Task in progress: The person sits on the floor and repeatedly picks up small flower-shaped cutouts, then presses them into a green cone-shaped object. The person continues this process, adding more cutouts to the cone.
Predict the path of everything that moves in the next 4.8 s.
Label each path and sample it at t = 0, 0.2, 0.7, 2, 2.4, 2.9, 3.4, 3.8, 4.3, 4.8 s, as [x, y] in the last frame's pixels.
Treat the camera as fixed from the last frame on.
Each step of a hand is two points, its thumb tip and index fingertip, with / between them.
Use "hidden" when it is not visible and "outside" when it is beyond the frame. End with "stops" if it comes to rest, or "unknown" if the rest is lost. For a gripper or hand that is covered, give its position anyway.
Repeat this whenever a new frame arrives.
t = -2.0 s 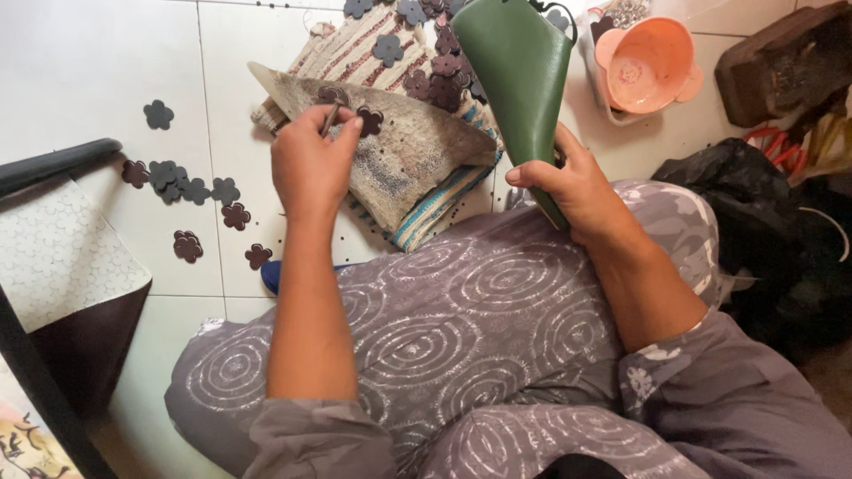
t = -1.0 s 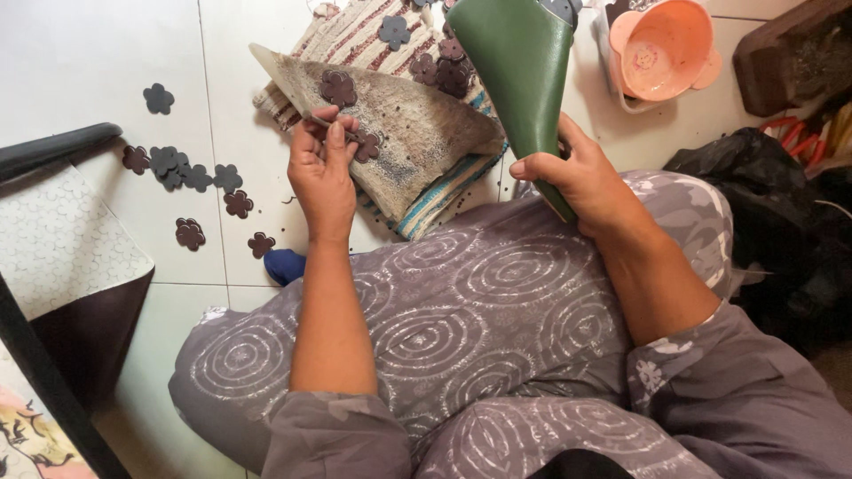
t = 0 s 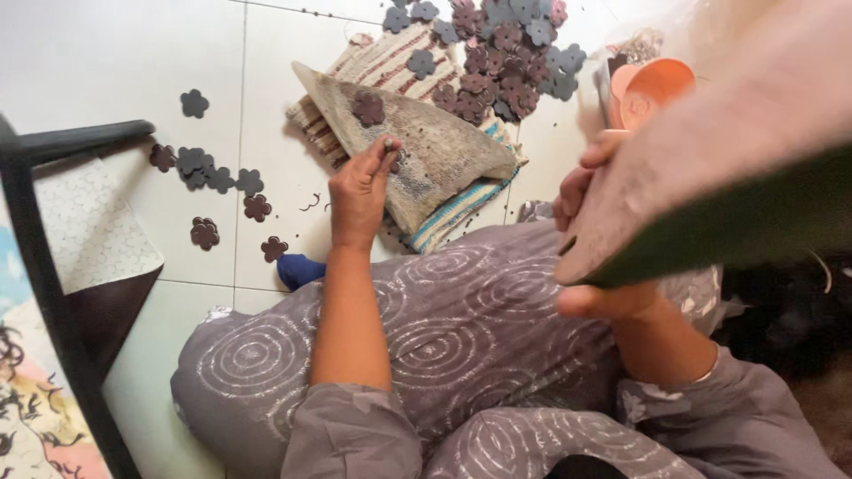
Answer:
green shoe last: [726, 180] [445, 161] [696, 148] [461, 176] [510, 112] [509, 113] [503, 122] [495, 127] [490, 127] [688, 147]
small metal hole punch: [391, 146] [395, 145] [404, 141] hidden [335, 125] [371, 107] [361, 166] [370, 169] [372, 163] [402, 167]
brown flower cutout: [367, 108] [367, 108] [367, 108] [367, 108] [367, 108] [384, 109] [388, 163] stops
left hand: [394, 157]/[391, 138] [397, 162]/[398, 144] [401, 156]/[398, 132] [363, 137]/[371, 127] [345, 126]/[350, 112] [388, 109]/[377, 99] [381, 167]/[374, 157] [372, 167]/[370, 156] [385, 172]/[390, 163] [403, 177]/[402, 159]
right hand: [525, 273]/[554, 173] [470, 252]/[486, 163] [508, 266]/[547, 133] [495, 256]/[500, 159] [514, 206]/[529, 146] [513, 201]/[514, 158] [506, 204]/[511, 157] [502, 211]/[507, 157] [500, 216]/[507, 154] [560, 287]/[580, 177]

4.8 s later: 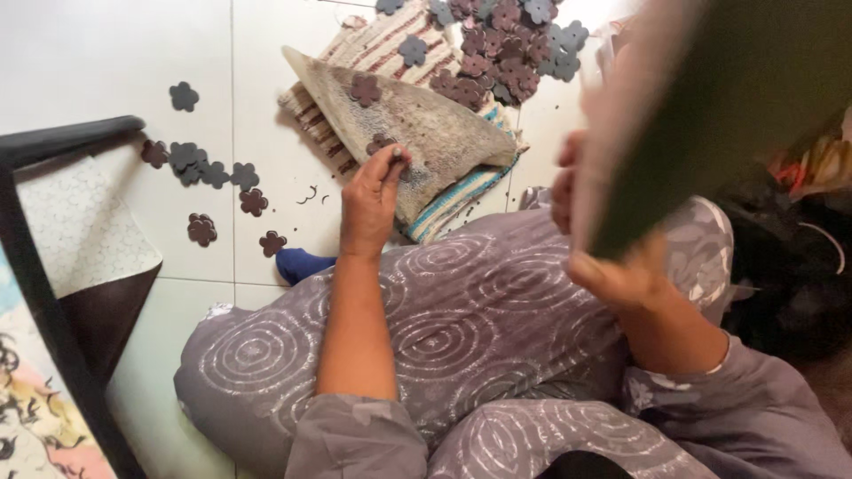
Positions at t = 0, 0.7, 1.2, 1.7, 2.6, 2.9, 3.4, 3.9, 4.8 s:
green shoe last: [699, 120] [712, 163] [638, 122] [483, 176] [546, 97] [517, 108] [582, 85] [606, 82] [586, 84]
small metal hole punch: [401, 154] [417, 150] [415, 151] [399, 152] [371, 155] [340, 152] [379, 173] [398, 88] [371, 109]
brown flower cutout: [398, 169] [398, 169] [398, 169] [398, 169] [398, 169] [398, 169] [420, 175] hidden hidden
brown flower cutout: [381, 145] [381, 145] [381, 145] [381, 145] [387, 153] [373, 145] [390, 175] hidden hidden
left hand: [401, 164]/[400, 146] [412, 165]/[410, 143] [413, 163]/[407, 143] [394, 155]/[399, 144] [401, 167]/[370, 141] [370, 148]/[362, 148] [397, 178]/[379, 168] [437, 75]/[414, 95] [355, 107]/[361, 90]
right hand: [567, 272]/[585, 156] [531, 280]/[549, 183] [493, 269]/[509, 198] [527, 258]/[528, 151] [551, 191]/[547, 142] [536, 210]/[535, 142] [568, 176]/[568, 135] [594, 164]/[586, 137] [578, 167]/[573, 146]

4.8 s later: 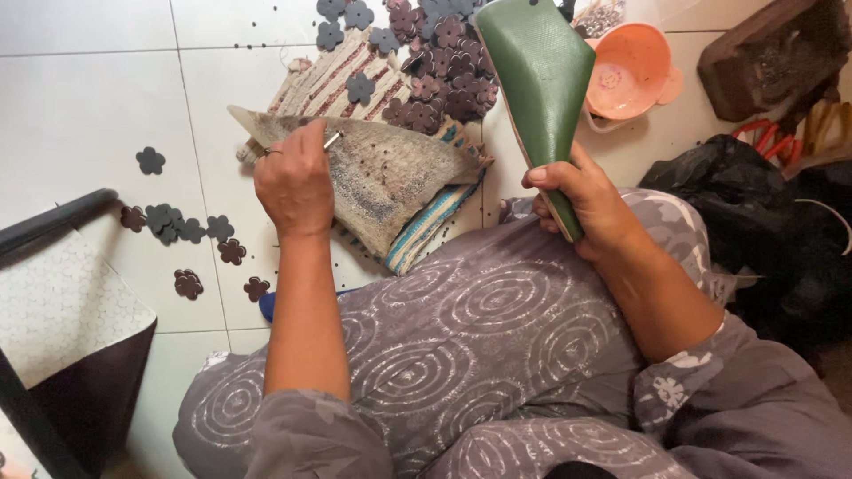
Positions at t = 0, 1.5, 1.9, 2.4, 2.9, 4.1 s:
green shoe last: [538, 87] [526, 103] [524, 105] [521, 107] [501, 113] [615, 116]
small metal hole punch: [330, 141] [327, 187] [337, 185] [347, 186] [374, 185] [385, 166]
left hand: [314, 141]/[316, 125] [339, 183]/[331, 177] [355, 186]/[353, 178] [362, 189]/[363, 180] [376, 186]/[374, 170] [388, 180]/[382, 163]
right hand: [541, 174]/[537, 149] [534, 175]/[528, 156] [531, 178]/[525, 157] [530, 185]/[524, 159] [514, 271]/[518, 182] [480, 273]/[468, 233]

